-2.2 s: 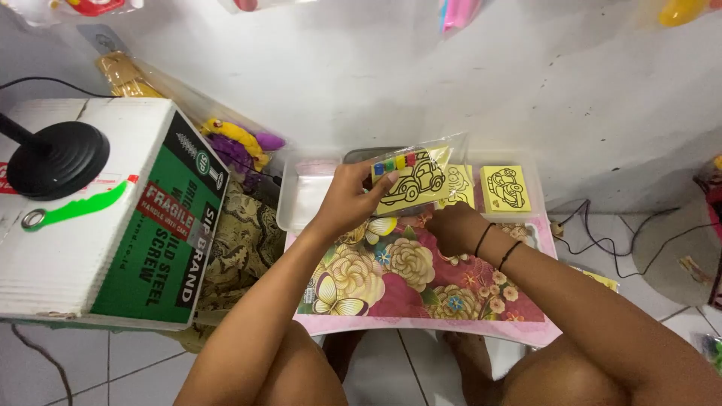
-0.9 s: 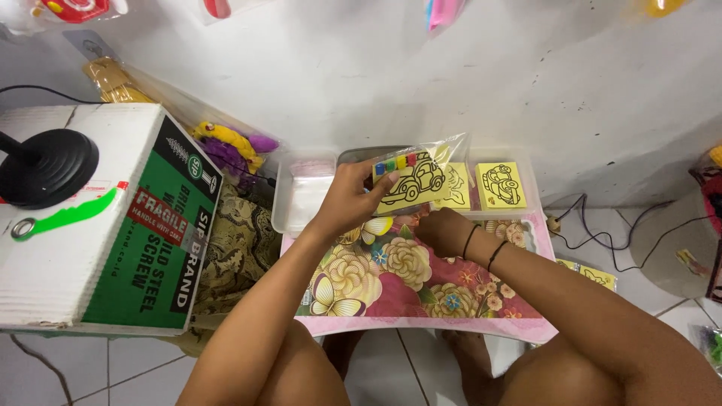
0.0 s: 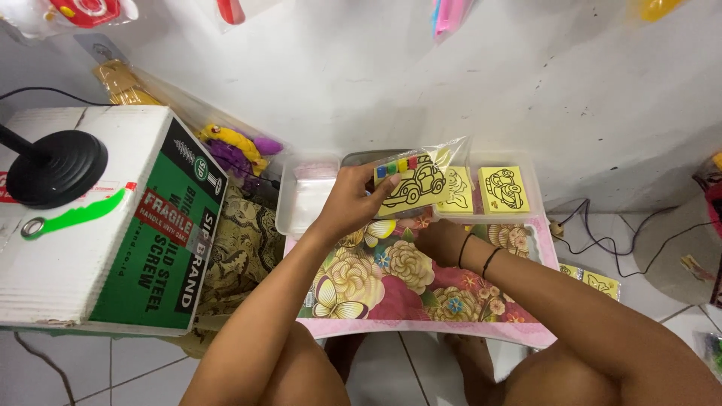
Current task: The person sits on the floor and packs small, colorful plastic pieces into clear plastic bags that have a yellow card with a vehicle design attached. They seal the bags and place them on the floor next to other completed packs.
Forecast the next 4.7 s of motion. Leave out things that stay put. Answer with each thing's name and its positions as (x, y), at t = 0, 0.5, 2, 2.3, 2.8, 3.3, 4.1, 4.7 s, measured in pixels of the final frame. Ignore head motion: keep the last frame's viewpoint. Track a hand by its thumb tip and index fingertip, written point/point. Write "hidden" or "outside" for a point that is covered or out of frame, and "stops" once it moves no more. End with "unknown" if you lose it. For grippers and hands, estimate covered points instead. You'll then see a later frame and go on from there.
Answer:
right hand: (444, 253)/(436, 248) (446, 252)/(438, 247) (446, 236)/(432, 230) (448, 237)/(444, 236) (438, 247)/(436, 243) (447, 244)/(444, 241) (444, 239)/(444, 238) (470, 177)/(469, 173)

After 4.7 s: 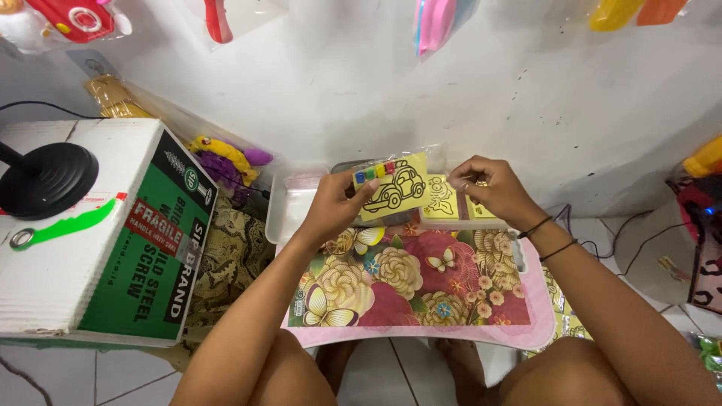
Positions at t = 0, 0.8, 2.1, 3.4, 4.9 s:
clear bag with yellow car card and colorful pieces: (394, 186) (389, 191) (391, 194) (406, 197) (403, 194)
thin wooden stick: (460, 183) (461, 182) (455, 180) (446, 200) (417, 172)
left hand: (374, 183)/(368, 200) (369, 186)/(363, 204) (371, 191)/(365, 208) (398, 213)/(395, 198) (396, 213)/(392, 195)
right hand: (453, 183)/(452, 179) (461, 186)/(466, 181) (458, 178)/(462, 174) (437, 209)/(437, 199) (442, 193)/(421, 195)

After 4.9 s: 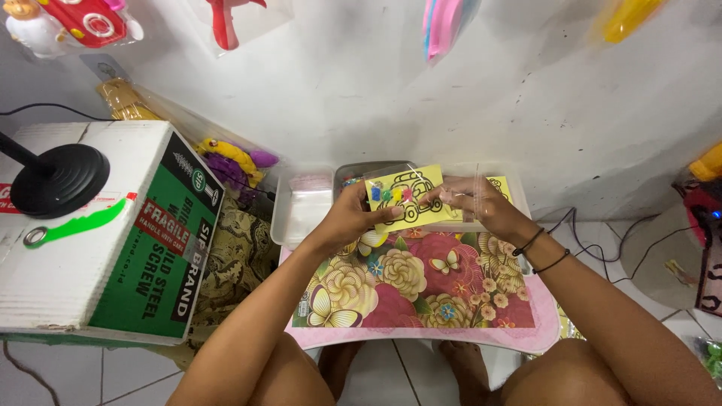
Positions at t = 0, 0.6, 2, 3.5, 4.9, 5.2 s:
clear bag with yellow car card and colorful pieces: (406, 197) (403, 192) (421, 221) (416, 213) (416, 221) (414, 221)
left hand: (400, 215)/(396, 198) (395, 209)/(391, 194) (391, 203)/(379, 152) (389, 197)/(384, 168) (394, 203)/(389, 204) (391, 202)/(384, 210)
right hand: (445, 197)/(424, 199) (464, 164)/(463, 183) (445, 200)/(431, 169) (445, 195)/(437, 166) (444, 188)/(437, 193) (457, 171)/(434, 180)

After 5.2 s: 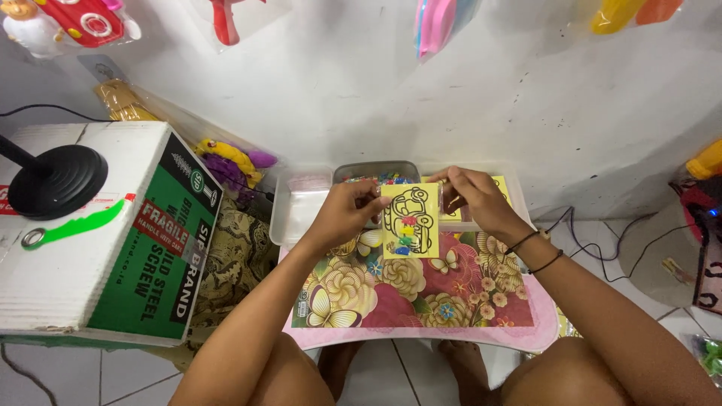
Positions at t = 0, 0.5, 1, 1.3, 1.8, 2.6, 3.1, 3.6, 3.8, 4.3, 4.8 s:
left hand: (387, 202)/(380, 210) (389, 203)/(383, 208) (390, 206)/(385, 210) (390, 206)/(385, 211) (383, 197)/(377, 203) (399, 226)/(399, 184) (394, 231)/(399, 180) (396, 231)/(395, 177) (399, 228)/(394, 178) (404, 233)/(402, 178) (395, 222)/(394, 193)
right hand: (453, 170)/(430, 179) (422, 217)/(419, 152) (421, 219)/(417, 154) (428, 221)/(414, 154) (436, 220)/(417, 152) (429, 232)/(407, 173) (425, 234)/(404, 173) (429, 235)/(404, 177) (425, 236)/(403, 177) (418, 210)/(411, 184) (429, 210)/(421, 205)

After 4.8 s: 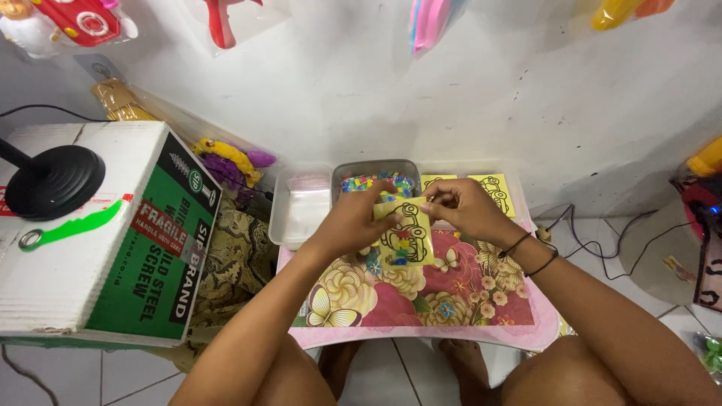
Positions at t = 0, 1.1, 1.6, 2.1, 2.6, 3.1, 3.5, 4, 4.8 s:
clear bag with yellow car card and colorful pieces: (405, 231) (409, 233) (418, 231) (428, 231) (432, 234) (533, 211) (652, 281) (662, 396) (596, 398)
left hand: (395, 221)/(394, 193) (383, 203)/(380, 225) (382, 212)/(385, 227) (381, 202)/(383, 218) (390, 224)/(392, 225) (380, 240)/(379, 234) (366, 241)/(371, 230) (345, 239)/(343, 235) (334, 243)/(332, 242)
right hand: (429, 209)/(421, 204) (431, 210)/(430, 210) (438, 201)/(437, 204) (449, 202)/(445, 205) (455, 206)/(454, 207) (558, 172)/(556, 183) (690, 258)/(680, 264) (687, 382)/(680, 386) (626, 392)/(622, 399)

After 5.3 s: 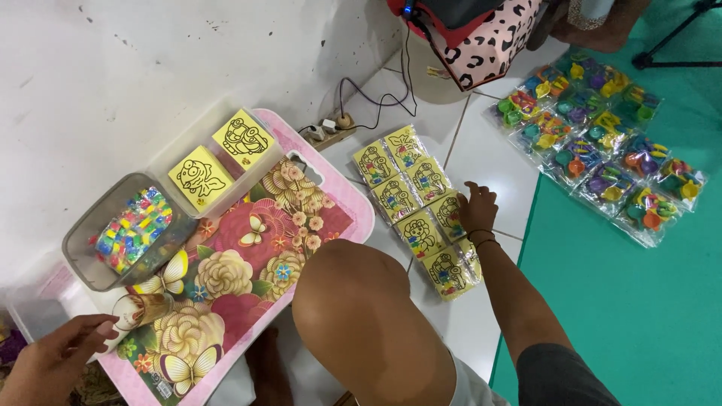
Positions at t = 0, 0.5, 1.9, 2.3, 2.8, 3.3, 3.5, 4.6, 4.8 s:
left hand: (101, 336)/(108, 328) (107, 335)/(114, 325) (104, 334)/(112, 323) (105, 333)/(113, 323) (103, 334)/(109, 322) (8, 287)/(14, 274) (30, 309)/(15, 296) (146, 292)/(152, 279) (142, 285)/(141, 277)
right hand: (460, 197)/(466, 184) (442, 219)/(447, 199) (438, 223)/(434, 203) (442, 227)/(437, 204) (441, 222)/(442, 205) (389, 151)/(381, 128) (187, 206)/(191, 182) (226, 261)/(230, 244) (233, 257)/(236, 240)

